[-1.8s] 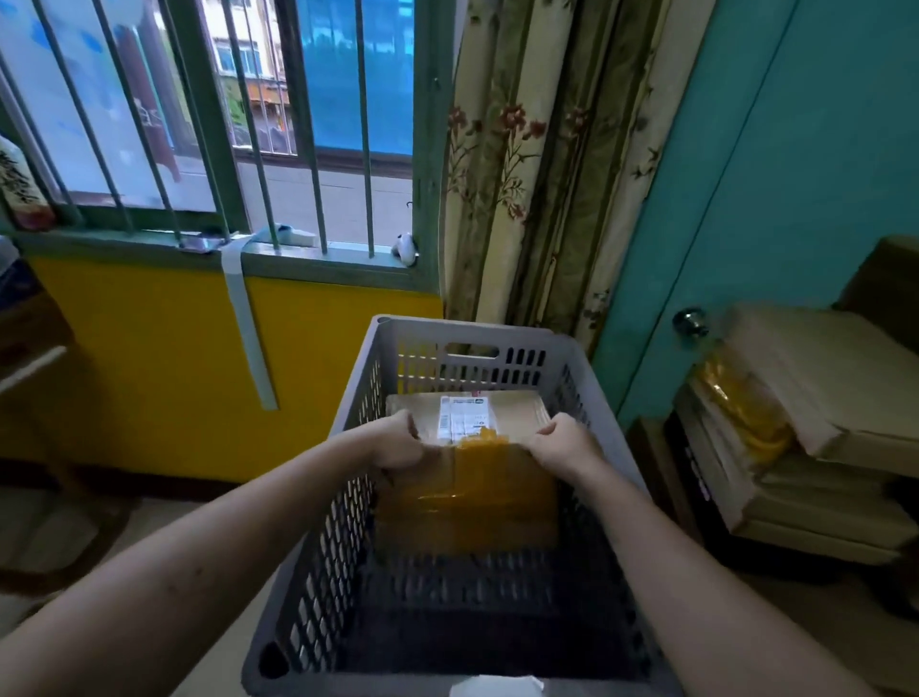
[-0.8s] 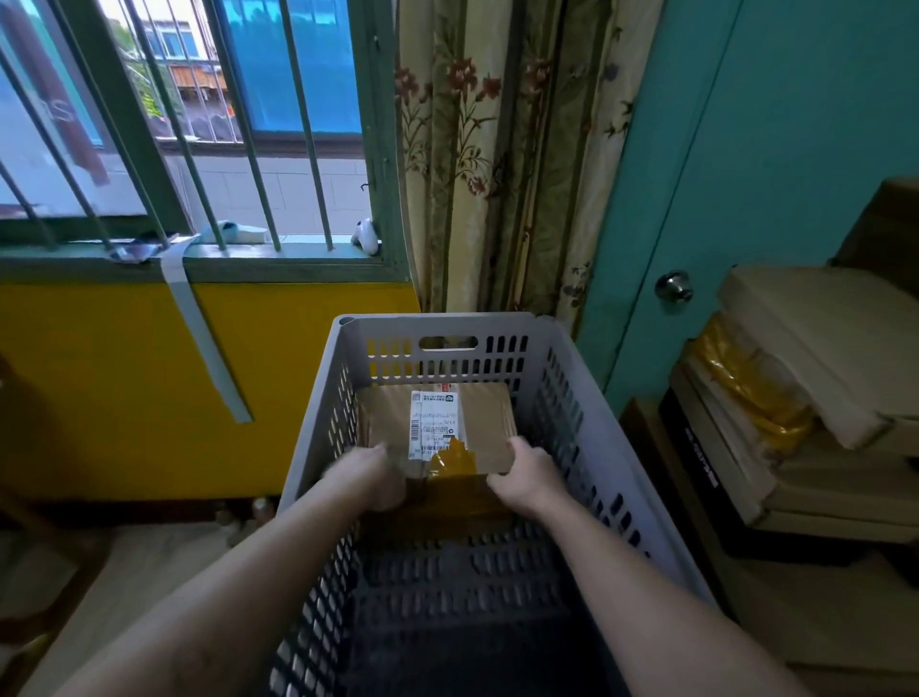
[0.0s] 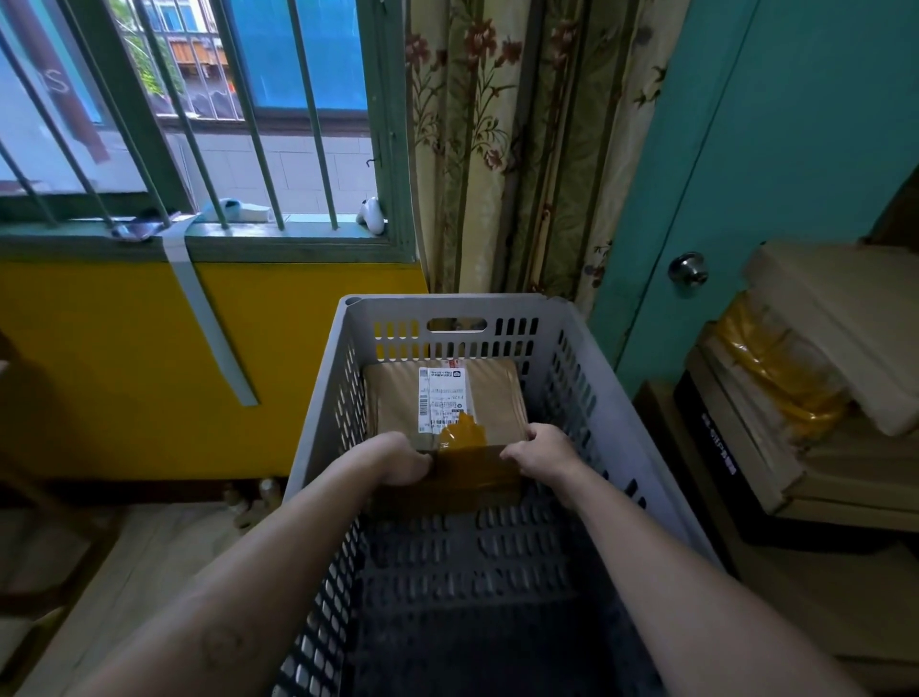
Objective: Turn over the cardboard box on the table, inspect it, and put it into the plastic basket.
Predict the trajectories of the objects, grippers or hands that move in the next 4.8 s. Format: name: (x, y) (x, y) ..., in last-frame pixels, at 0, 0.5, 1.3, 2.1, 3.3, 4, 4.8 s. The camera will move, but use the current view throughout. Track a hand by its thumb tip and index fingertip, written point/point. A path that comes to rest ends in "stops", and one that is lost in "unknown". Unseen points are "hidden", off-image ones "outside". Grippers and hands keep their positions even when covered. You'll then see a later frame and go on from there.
cardboard box with yellow tape: (445, 435) (444, 437) (463, 439) (463, 440) (466, 439) (463, 440) (458, 442)
left hand: (427, 459)/(408, 452) (423, 475)/(413, 469) (426, 485)/(427, 474) (431, 464)/(424, 439) (442, 481)/(412, 435) (434, 484)/(429, 464) (461, 464)/(447, 407)
right hand: (501, 451)/(509, 433) (500, 467)/(512, 444) (509, 483)/(536, 441) (500, 487)/(522, 448) (496, 494)/(536, 438) (488, 490)/(520, 449) (492, 463)/(519, 407)

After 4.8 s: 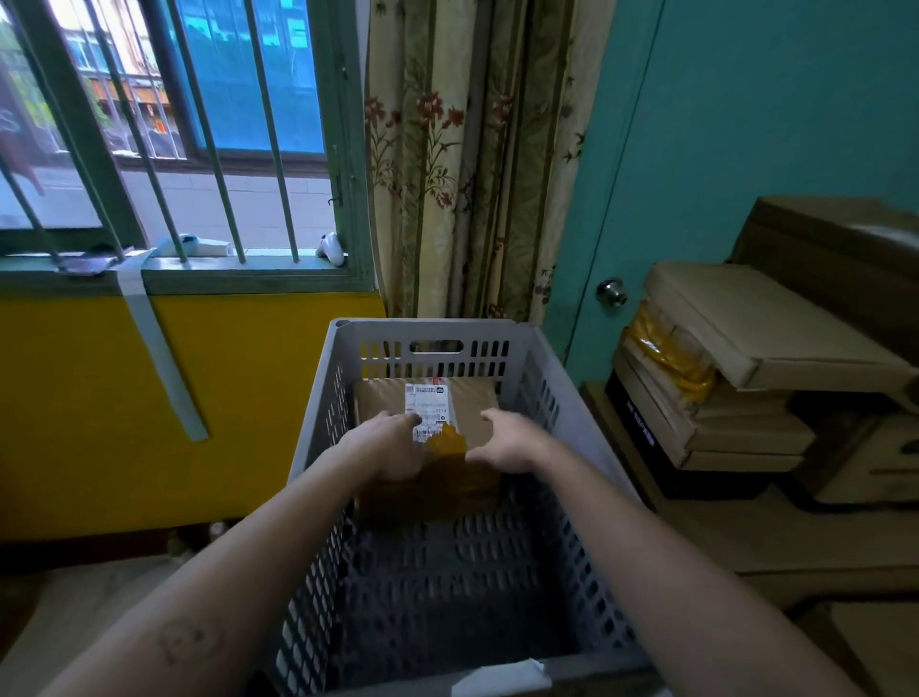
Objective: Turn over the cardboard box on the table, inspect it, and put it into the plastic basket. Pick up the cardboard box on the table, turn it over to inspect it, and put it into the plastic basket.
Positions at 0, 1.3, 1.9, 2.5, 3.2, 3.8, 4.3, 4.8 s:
left hand: (434, 455)/(418, 410) (498, 437)/(480, 386) (670, 436)/(640, 363) outside outside outside outside outside
right hand: (462, 452)/(481, 406) (494, 410)/(519, 343) (694, 449)/(724, 364) outside outside outside outside outside

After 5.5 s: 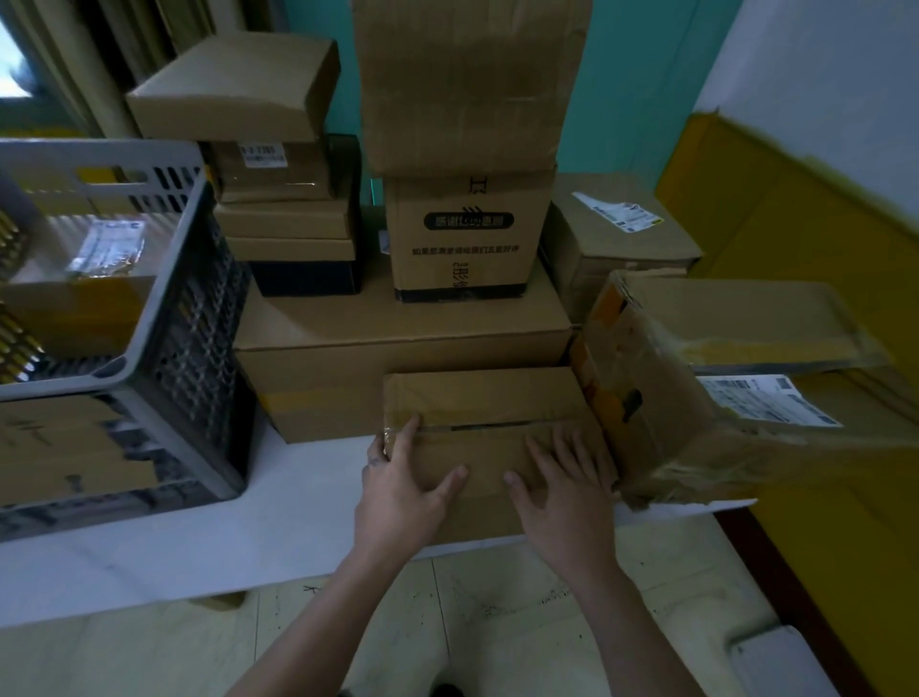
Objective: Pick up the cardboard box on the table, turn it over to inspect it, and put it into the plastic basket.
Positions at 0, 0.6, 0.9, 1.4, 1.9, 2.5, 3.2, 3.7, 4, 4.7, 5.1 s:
brown cardboard box with clear tape: (488, 448) (394, 458) (390, 458) (389, 459) (383, 475) (391, 508) (393, 505) (394, 476) (399, 474) (402, 511) (409, 505)
left hand: (465, 463)/(411, 411) (347, 483)/(298, 426) (339, 481)/(293, 424) (338, 483)/(273, 419) (279, 473)/(225, 409) (280, 425)/(262, 421) (280, 459)/(292, 464) (295, 485)/(288, 487) (303, 488)/(293, 473) (305, 495)/(258, 455) (297, 491)/(262, 467)
right hand: (511, 471)/(526, 436) (394, 494)/(425, 478) (414, 475)/(465, 419) (412, 477)/(474, 419) (425, 459)/(490, 392) (450, 426)/(484, 397) (463, 431)/(502, 419) (462, 459)/(472, 435) (448, 477)/(488, 446) (457, 484)/(507, 437) (456, 488)/(499, 451)

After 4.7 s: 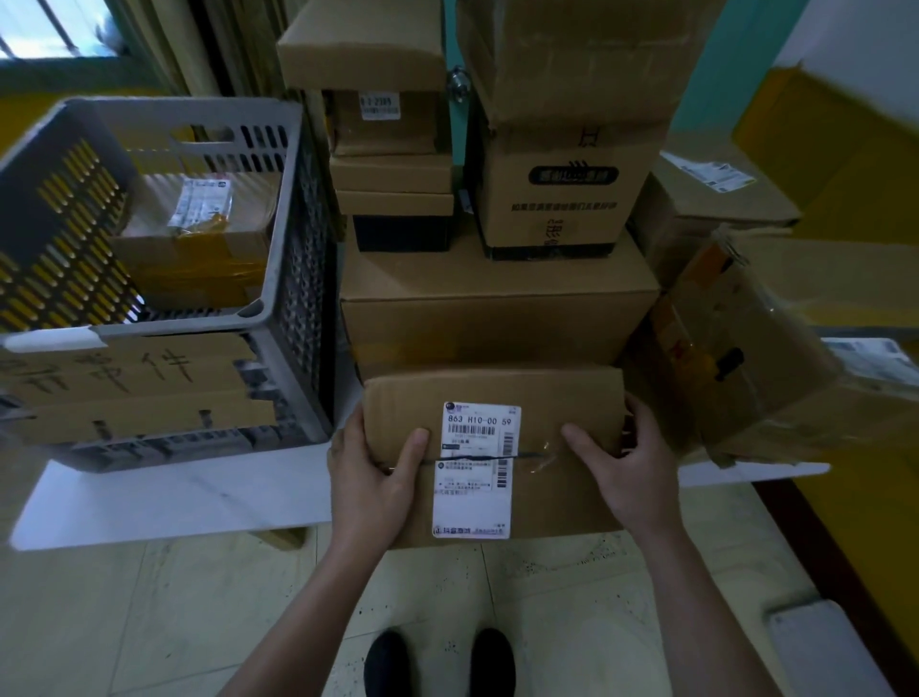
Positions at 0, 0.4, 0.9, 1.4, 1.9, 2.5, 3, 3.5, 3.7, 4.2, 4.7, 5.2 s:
brown cardboard box with clear tape: (495, 457) (499, 453) (492, 445) (491, 432) (489, 430) (494, 435) (484, 472) (528, 493) (527, 478) (509, 485) (532, 488) (543, 524)
left hand: (427, 432)/(370, 397) (410, 431)/(371, 409) (375, 411)/(381, 411) (392, 401)/(392, 397) (386, 383)/(406, 413) (424, 412)/(396, 407) (421, 435)/(395, 405) (436, 398)/(429, 384) (450, 369)/(408, 386) (429, 421)/(427, 428) (475, 497)/(439, 445) (474, 444)/(409, 416)
right hand: (563, 430)/(605, 390) (557, 435)/(592, 404) (585, 417)/(609, 396) (561, 427)/(593, 386) (560, 419)/(580, 388) (570, 428)/(595, 397) (577, 462)/(594, 378) (508, 510)/(537, 408) (504, 457)/(528, 355) (446, 478)/(481, 381) (488, 472)/(515, 365) (557, 435)/(573, 368)

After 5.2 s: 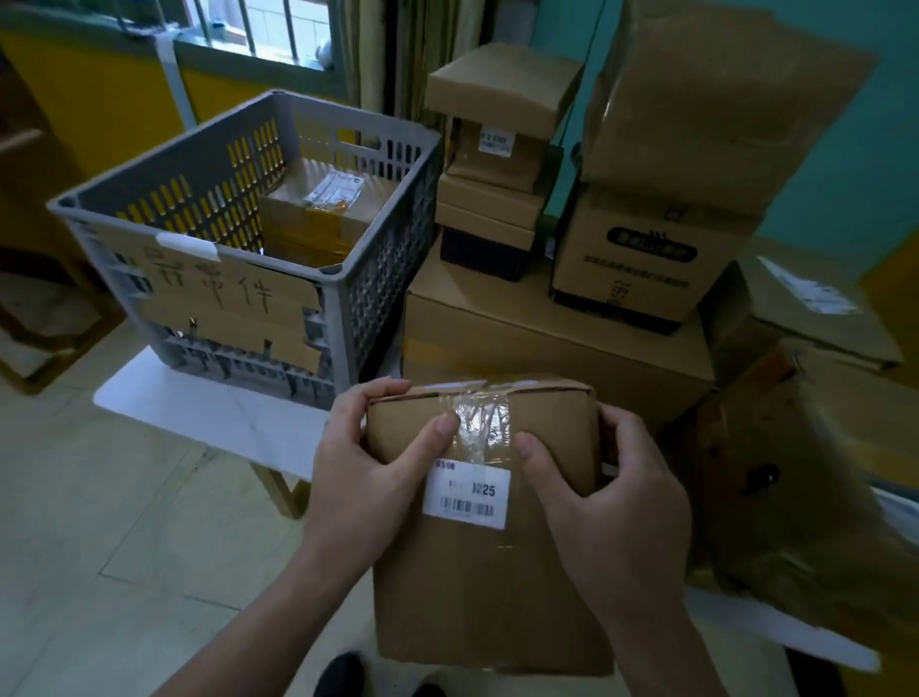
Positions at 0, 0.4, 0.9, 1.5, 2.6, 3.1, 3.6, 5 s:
brown cardboard box with clear tape: (488, 525) (472, 502) (424, 507) (382, 522) (424, 470) (427, 474) (457, 524) (447, 472)
left hand: (453, 424)/(412, 387) (470, 434)/(414, 376) (462, 475)/(446, 359) (400, 493)/(366, 419) (400, 467)/(390, 420) (406, 469)/(417, 399) (435, 485)/(409, 390) (405, 433)/(399, 382)
right hand: (526, 441)/(573, 401) (529, 446)/(592, 380) (541, 463)/(564, 461) (423, 468)/(484, 443) (418, 419)/(479, 399) (475, 448)/(533, 430) (489, 489)/(572, 459) (505, 480)/(592, 407)

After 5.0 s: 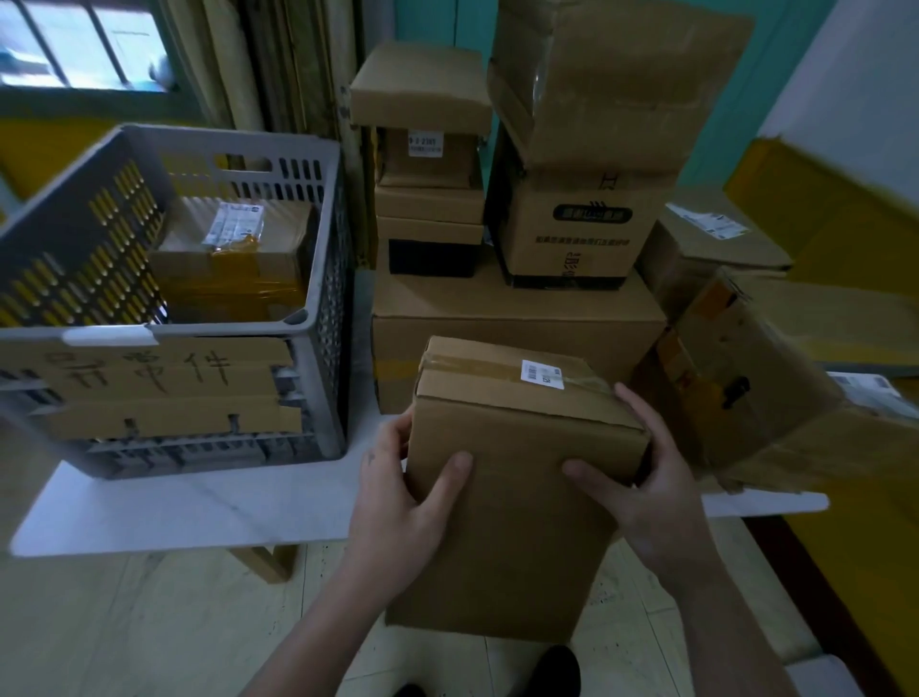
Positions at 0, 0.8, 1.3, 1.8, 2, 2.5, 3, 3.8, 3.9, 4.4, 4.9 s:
brown cardboard box with clear tape: (514, 486) (510, 499) (515, 515) (517, 529) (515, 530) (487, 500) (468, 470) (470, 470) (467, 475) (489, 505) (500, 523)
left hand: (471, 464)/(432, 414) (493, 449)/(413, 366) (463, 432)/(437, 391) (489, 453)/(454, 406) (489, 454)/(453, 411) (429, 420)/(403, 417) (401, 413)/(378, 426) (376, 393)/(385, 413) (372, 394)/(383, 415) (384, 386)/(418, 426) (414, 428)/(430, 466)
right hand: (568, 472)/(614, 379) (627, 401)/(646, 390) (608, 396)/(588, 406) (605, 444)/(555, 458) (614, 438)/(556, 443) (561, 495)/(542, 433) (558, 468)/(554, 448) (556, 466)/(571, 392) (549, 453)/(567, 381) (570, 489)/(562, 412) (595, 415)/(591, 403)

